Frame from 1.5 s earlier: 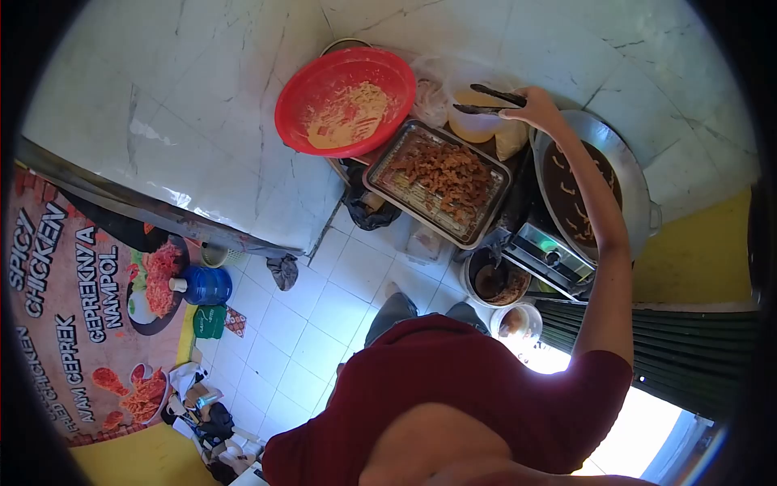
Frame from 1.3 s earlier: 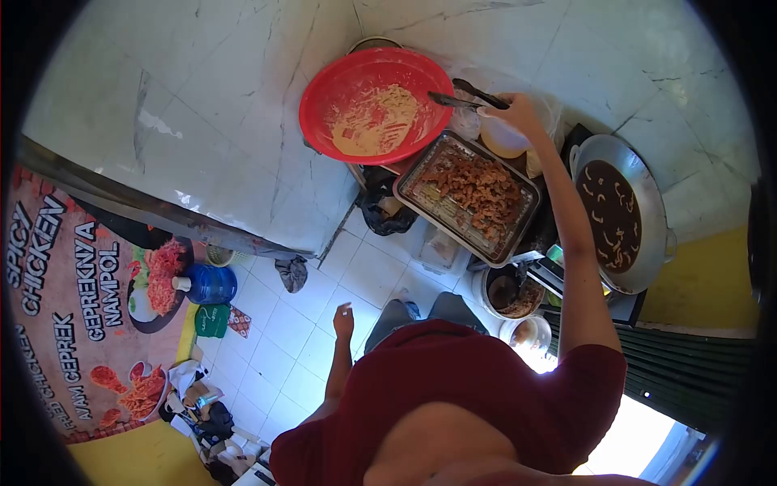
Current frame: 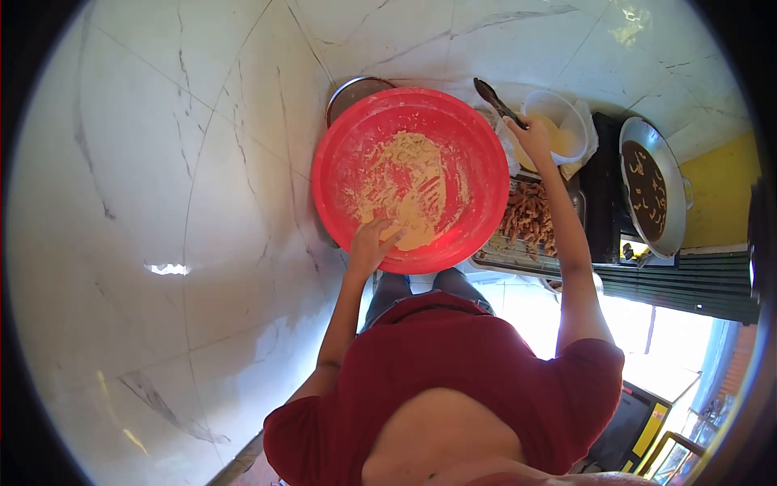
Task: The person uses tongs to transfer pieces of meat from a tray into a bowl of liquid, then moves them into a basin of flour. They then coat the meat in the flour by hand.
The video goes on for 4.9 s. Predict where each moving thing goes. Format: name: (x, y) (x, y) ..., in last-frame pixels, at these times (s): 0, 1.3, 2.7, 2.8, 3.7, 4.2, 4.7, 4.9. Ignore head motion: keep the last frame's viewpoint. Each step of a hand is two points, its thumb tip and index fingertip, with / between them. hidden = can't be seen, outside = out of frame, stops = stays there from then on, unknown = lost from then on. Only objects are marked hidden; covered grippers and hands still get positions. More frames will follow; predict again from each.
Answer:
black metal tongs: (503, 107) (435, 130) (534, 115) (562, 111) (568, 127) (556, 131) (587, 124) (578, 129)
large clump of floured meat strips: hidden (401, 119) (494, 91) (525, 86) (543, 110) (531, 116) (562, 101) (552, 105)
left hand: (404, 234)/(394, 224) (364, 208)/(357, 208) (411, 179)/(414, 183) (432, 170)/(433, 173) (524, 125)/(519, 113) stops
right hand: (506, 119)/(516, 126) (444, 143)/(449, 126) (552, 127)/(545, 135) (581, 125)/(572, 132) (570, 123)/(569, 133) (559, 127)/(557, 134) (601, 130)/(594, 137) (586, 129)/(580, 134)

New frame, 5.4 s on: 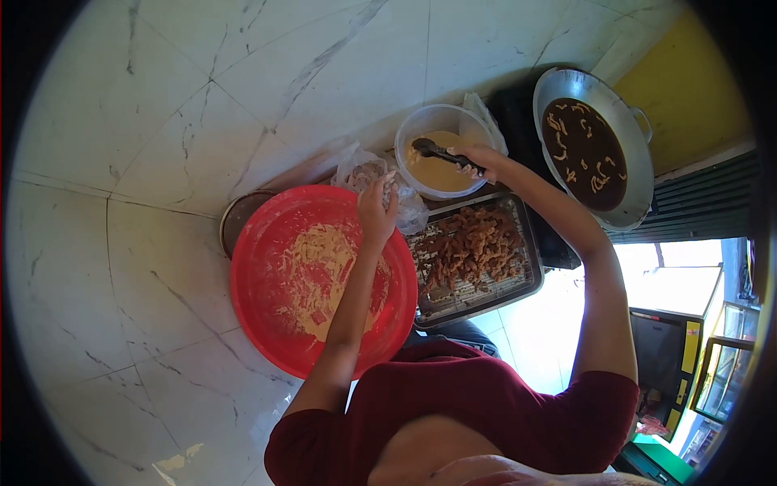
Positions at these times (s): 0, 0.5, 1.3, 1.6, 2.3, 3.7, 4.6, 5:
black metal tongs: (449, 157) (472, 158) (467, 174) (466, 174) (477, 173) (357, 318) (323, 293) (323, 270)
large clump of floured meat strips: (414, 153) (438, 131) (432, 143) (432, 143) (439, 142) (336, 306) (332, 330) (332, 330)
left hand: (394, 188)/(388, 178) (394, 190)/(388, 178) (394, 190)/(388, 181) (394, 189)/(388, 180) (395, 188)/(391, 181) (280, 357)/(276, 347) (289, 362)/(286, 354) (291, 360)/(290, 353)
right hand: (448, 148)/(450, 157) (486, 181)/(490, 175) (479, 196)/(488, 177) (480, 196)/(488, 179) (489, 196)/(494, 184) (381, 326)/(383, 315) (338, 304)/(352, 300) (328, 287)/(347, 269)

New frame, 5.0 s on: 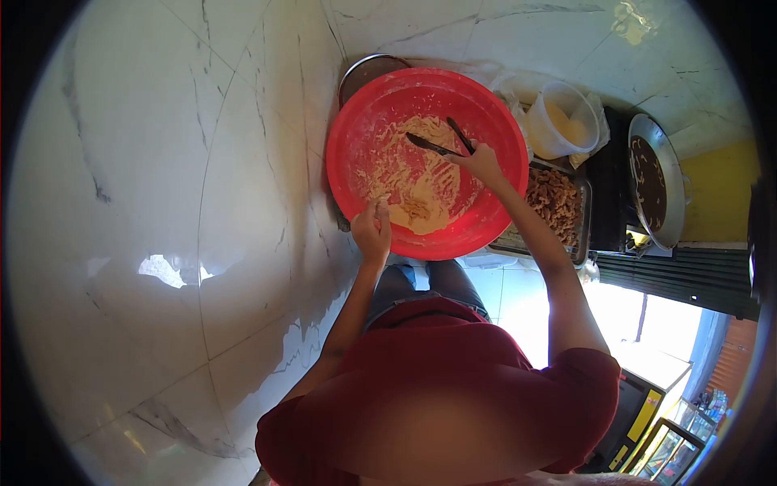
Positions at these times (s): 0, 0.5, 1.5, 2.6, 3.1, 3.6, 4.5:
black metal tongs: (448, 143) (438, 145) (456, 157) (567, 120) (577, 117) (575, 115) (586, 139)
small bunch of floured meat strips: hidden (418, 131) (426, 144) (555, 109) (563, 102) (561, 96) (573, 114)
left hand: (384, 205)/(383, 200) (385, 205)/(385, 199) (386, 205)/(382, 199) (548, 118)/(539, 105) (539, 120)/(535, 107) stops
right hand: (449, 158)/(466, 156) (443, 161)/(453, 153) (467, 172)/(468, 161) (571, 130)/(574, 125) (582, 131)/(584, 126) (581, 130)/(584, 124) (590, 155)/(593, 148)

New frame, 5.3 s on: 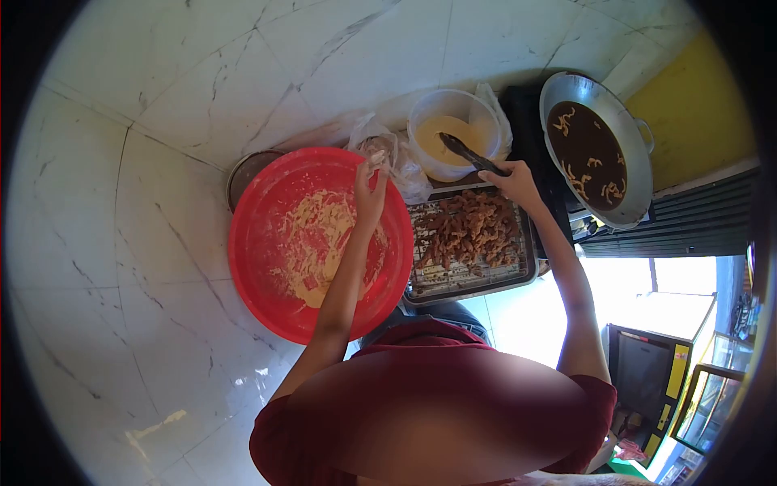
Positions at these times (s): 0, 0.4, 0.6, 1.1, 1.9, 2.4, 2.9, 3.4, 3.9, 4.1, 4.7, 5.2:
black metal tongs: (474, 157) (384, 207) (348, 262) (350, 300) (313, 231) (312, 208) (319, 222) (327, 249) (450, 146) (459, 135) stops
small bunch of floured meat strips: (442, 139) (346, 197) (325, 259) (337, 296) (338, 290) (338, 290) (338, 290) (338, 290) hidden hidden hidden hidden
small bunch of floured meat strips: hidden hidden hidden hidden hidden hidden (296, 224) (289, 245) (405, 119) (432, 121) stops
left hand: (385, 168)/(380, 156) (263, 292)/(257, 280) (259, 305)/(253, 295) (274, 306)/(269, 298) (276, 305)/(271, 299) (277, 305)/(270, 300) (278, 304)/(272, 300) (278, 300)/(273, 293) (334, 236)/(331, 226) (379, 185)/(374, 173) (407, 173)/(398, 158) (406, 173)/(400, 159)
right hand: (485, 175)/(490, 171) (406, 224)/(410, 218) (365, 273)/(367, 263) (367, 311)/(363, 294) (322, 247)/(322, 221) (326, 215)/(318, 195) (331, 231)/(329, 220) (343, 264)/(339, 245) (460, 173)/(468, 152) (467, 151)/(475, 142) stops

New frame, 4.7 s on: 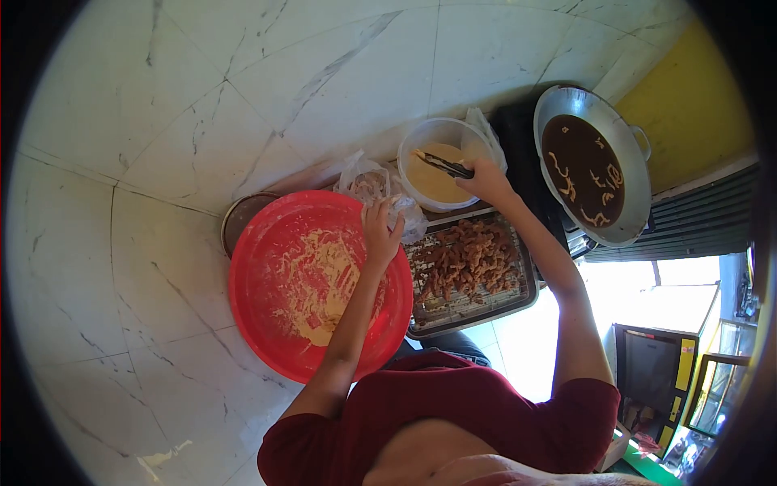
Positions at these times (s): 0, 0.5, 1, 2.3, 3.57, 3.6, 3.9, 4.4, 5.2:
black metal tongs: (448, 166) (452, 168) (453, 174) (469, 198) (329, 272) (331, 268) (327, 268) (300, 284) (314, 288)
small bunch of floured meat strips: (420, 154) (423, 156) (420, 156) (435, 169) hidden hidden hidden hidden hidden
left hand: (401, 215)/(391, 200) (400, 215)/(392, 201) (399, 215)/(392, 202) (401, 216)/(393, 204) (275, 348)/(268, 342) (275, 348)/(268, 342) (275, 350)/(268, 344) (276, 348)/(270, 343) (278, 344)/(272, 337)
right hand: (460, 180)/(465, 170) (464, 183)/(469, 176) (462, 192)/(469, 177) (478, 217)/(482, 211) (339, 285)/(349, 277) (341, 281)/(351, 273) (334, 281)/(345, 273) (313, 292)/(313, 278) (329, 301)/(326, 283)

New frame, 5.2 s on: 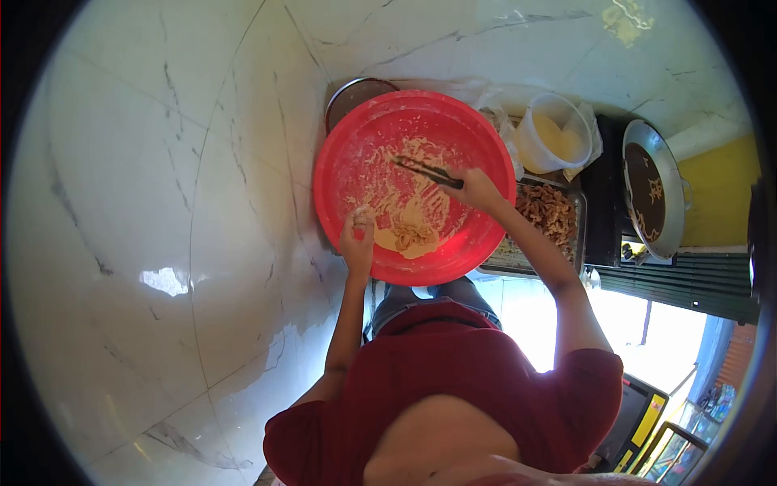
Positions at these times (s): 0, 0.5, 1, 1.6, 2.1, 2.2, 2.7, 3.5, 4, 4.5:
black metal tongs: (433, 174) (570, 137) (574, 129) (558, 130) (574, 153) (574, 152) (577, 155) (477, 219) (449, 242) (453, 251)
small bunch of floured meat strips: (396, 160) (556, 115) (559, 107) (544, 114) (563, 125) (563, 123) (565, 123) (438, 215) hidden hidden
left hand: (370, 216)/(364, 208) (479, 171)/(476, 160) (532, 147)/(527, 130) (527, 147)/(524, 134) (527, 147)/(524, 136) (526, 147)/(524, 136) (526, 147)/(524, 137) (360, 210)/(354, 197) (365, 233)/(361, 221) (404, 229)/(395, 223)
right hand: (445, 190)/(445, 175) (575, 154)/(580, 150) (580, 146)/(583, 141) (562, 143)/(565, 139) (577, 170)/(581, 164) (577, 169)/(581, 164) (580, 170)/(583, 165) (494, 236)/(489, 217) (464, 260)/(459, 231) (464, 272)/(463, 234)

